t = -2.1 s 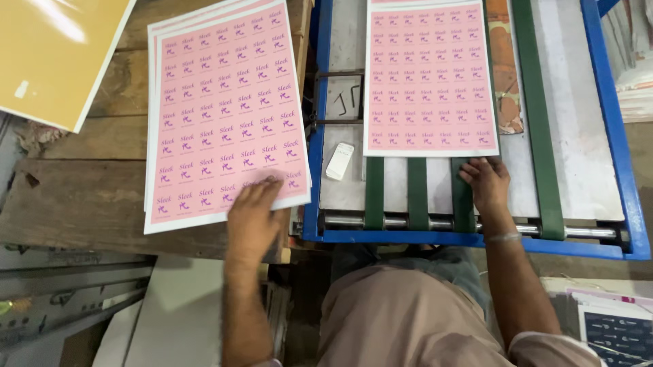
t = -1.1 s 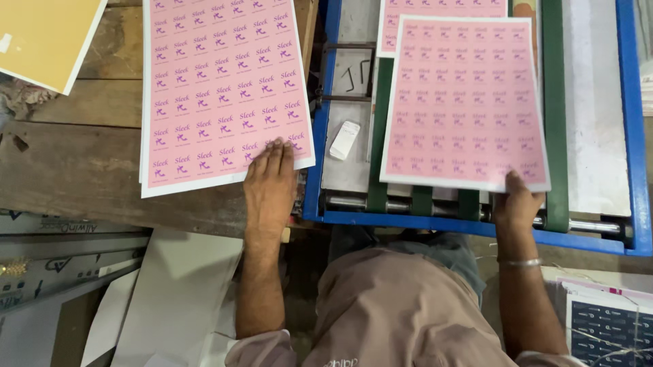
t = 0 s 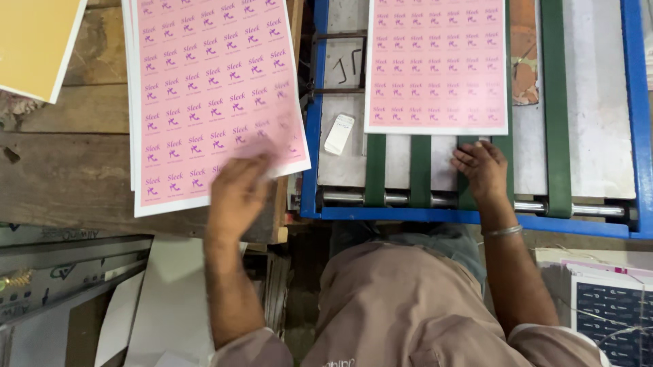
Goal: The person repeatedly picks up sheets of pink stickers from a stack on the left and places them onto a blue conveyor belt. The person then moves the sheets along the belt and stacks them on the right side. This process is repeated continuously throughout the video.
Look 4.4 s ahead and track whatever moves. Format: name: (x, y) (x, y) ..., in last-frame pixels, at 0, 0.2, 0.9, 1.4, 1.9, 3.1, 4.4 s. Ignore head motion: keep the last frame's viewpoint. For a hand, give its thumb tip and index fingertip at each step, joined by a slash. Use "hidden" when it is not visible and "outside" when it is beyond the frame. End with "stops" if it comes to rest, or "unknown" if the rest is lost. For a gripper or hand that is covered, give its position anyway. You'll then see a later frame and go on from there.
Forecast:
pink sticker sheet: (216, 92) (216, 94) (363, 92) (446, 110) (443, 75) (386, 19) hidden
pink sticker sheet: hidden (212, 93) (212, 93) (212, 93) (212, 93) (469, 82) (440, 23)
pink sticker sheet: hidden hidden hidden hidden hidden (216, 81) (201, 94)
left hand: (268, 175)/(274, 158) (265, 160)/(262, 159) (370, 207)/(354, 173) (282, 172)/(280, 155) (282, 186)/(281, 164) (281, 175)/(285, 147) (238, 162)/(235, 143)
right hand: (478, 144)/(477, 140) (443, 157)/(435, 147) (455, 155)/(453, 146) (503, 191)/(511, 185) (492, 140)/(497, 138) (508, 156)/(525, 150) (465, 158)/(459, 149)

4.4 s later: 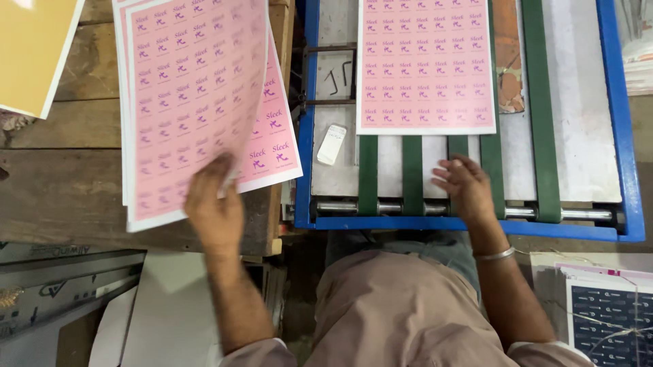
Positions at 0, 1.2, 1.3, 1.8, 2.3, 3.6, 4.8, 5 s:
pink sticker sheet: (194, 107) (439, 124) (436, 115) (430, 76) (426, 48) hidden hidden hidden
pink sticker sheet: (271, 138) (271, 138) (271, 138) (271, 138) (248, 101) (433, 102) (449, 50) hidden
pink sticker sheet: hidden hidden hidden hidden (145, 127) (145, 127) (329, 117) (407, 91)
left hand: (232, 173)/(229, 154) (285, 181)/(281, 162) (285, 180)/(281, 163) (288, 184)/(281, 166) (302, 189)/(302, 162) (273, 184)/(277, 164) (353, 188)/(337, 159) (282, 163)/(276, 140)
right hand: (456, 161)/(450, 153) (489, 206)/(498, 199) (483, 194)/(492, 187) (471, 144)/(474, 144) (407, 183)/(394, 167) (483, 173)/(494, 171) (439, 141)/(444, 115) (495, 134)/(507, 115)

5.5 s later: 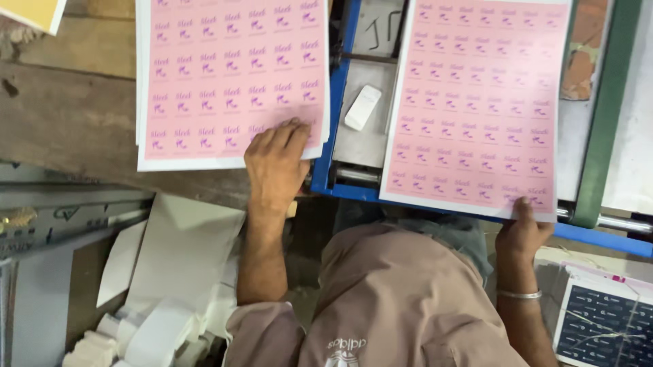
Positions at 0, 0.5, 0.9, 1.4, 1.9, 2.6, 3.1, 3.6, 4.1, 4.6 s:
pink sticker sheet: (477, 104) (487, 62) (498, 26) (498, 26) (498, 26) hidden hidden hidden hidden hidden
pink sticker sheet: (235, 63) (235, 63) (233, 61) (316, 83) (505, 68) (486, 72) (519, 17) (519, 17) (519, 17) hidden
pink sticker sheet: hidden hidden hidden (237, 57) (237, 57) (237, 57) (238, 57) (327, 68) (499, 66) (477, 84)
left hand: (299, 152)/(307, 126) (301, 158)/(309, 131) (286, 160)/(283, 133) (391, 193)/(391, 148) (296, 148)/(300, 126) (294, 158)/(298, 140) (280, 160)/(285, 139) (405, 195)/(403, 154) (295, 145)/(295, 122) (294, 158)/(299, 138)
right hand: (523, 200)/(532, 191) (526, 135)/(533, 133) (505, 150)/(502, 143) (397, 171)/(389, 150) (551, 151)/(567, 145) (522, 148)/(533, 153) (506, 142)/(503, 136) (406, 168)/(403, 153) (552, 152)/(565, 143) (526, 168)/(543, 163)

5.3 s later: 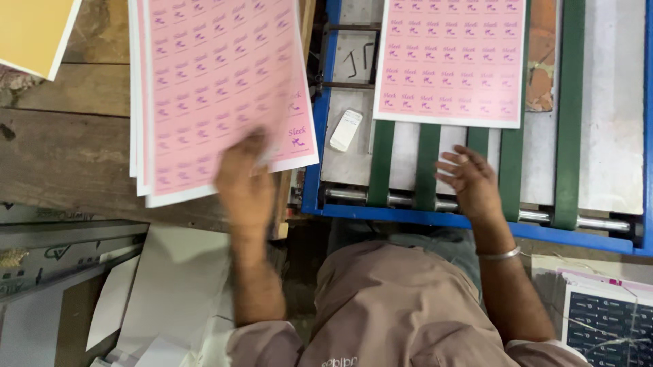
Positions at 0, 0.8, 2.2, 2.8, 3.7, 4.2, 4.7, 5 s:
pink sticker sheet: (219, 87) (473, 82) (446, 52) hidden hidden hidden hidden hidden
pink sticker sheet: (298, 127) (298, 127) (286, 89) (469, 81) (450, 87) (453, 53) (457, 13) outside
pink sticker sheet: hidden hidden (223, 79) (223, 79) (223, 79) (202, 57) (231, 54) (236, 31)
left hand: (265, 160)/(262, 136) (290, 159)/(294, 139) (350, 177)/(353, 143) (287, 162)/(289, 142) (282, 172)/(288, 149) (225, 139)/(224, 119) (284, 168)/(285, 144) (279, 166)/(282, 142)
right hand: (462, 157)/(455, 148) (522, 160)/(535, 150) (407, 182)/(392, 160) (521, 152)/(535, 141) (493, 155)/(503, 155) (491, 155)/(496, 146) (439, 78)/(462, 57) (451, 41)/(479, 17)

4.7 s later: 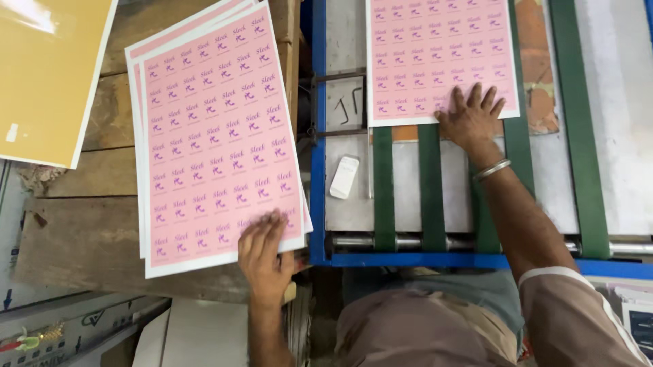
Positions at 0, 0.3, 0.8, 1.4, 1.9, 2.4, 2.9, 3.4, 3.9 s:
pink sticker sheet: (441, 49) (438, 24) outside hidden hidden hidden hidden hidden hidden
pink sticker sheet: (217, 143) (220, 120) (283, 89) (449, 83) (444, 55) (438, 38) (438, 38) hidden hidden
pink sticker sheet: (190, 124) (190, 124) (190, 124) (190, 124) (212, 142) (190, 136) (338, 112) (451, 105) (442, 71)
left hand: (283, 240)/(281, 218) (278, 238)/(278, 215) (377, 205)/(366, 173) (278, 229)/(269, 208) (284, 243)/(282, 221) (207, 232)/(207, 217) (344, 242)/(326, 214) (281, 237)/(279, 213) (287, 243)/(278, 213)
right hand: (435, 111)/(456, 85) (441, 73)/(467, 44) (379, 189)/(364, 173) (529, 156)/(542, 140) (520, 99)/(531, 93) (477, 151)/(473, 144) (449, 163)/(451, 147) (518, 178)/(528, 169) (503, 121)/(515, 116)

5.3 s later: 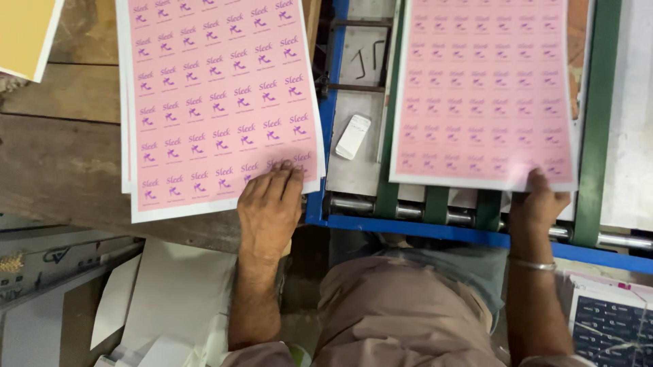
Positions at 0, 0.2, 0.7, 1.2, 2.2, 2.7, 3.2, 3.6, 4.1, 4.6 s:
pink sticker sheet: (484, 87) (474, 94) (476, 50) (481, 28) hidden hidden hidden hidden hidden hidden
pink sticker sheet: (221, 94) (221, 94) (220, 91) (227, 96) (484, 110) (481, 67) (485, 29) (485, 29) hidden hidden
pink sticker sheet: hidden hidden hidden (220, 93) (220, 93) (220, 93) (217, 88) (288, 96) (461, 66) (472, 88)
left hand: (295, 181)/(298, 168) (297, 186)/(299, 171) (302, 198)/(300, 173) (278, 187)/(282, 158) (293, 190)/(293, 171) (294, 200)/(294, 173) (263, 186)/(263, 174) (379, 218)/(370, 180) (287, 189)/(284, 160) (297, 199)/(290, 167)
right hand: (536, 170)/(550, 157) (520, 177)/(534, 173) (518, 118)/(522, 111) (457, 169)/(444, 148) (517, 199)/(533, 189) (511, 129)/(523, 124) (499, 144)/(499, 137) (385, 209)/(370, 177) (525, 143)/(537, 131) (524, 175)/(537, 174)

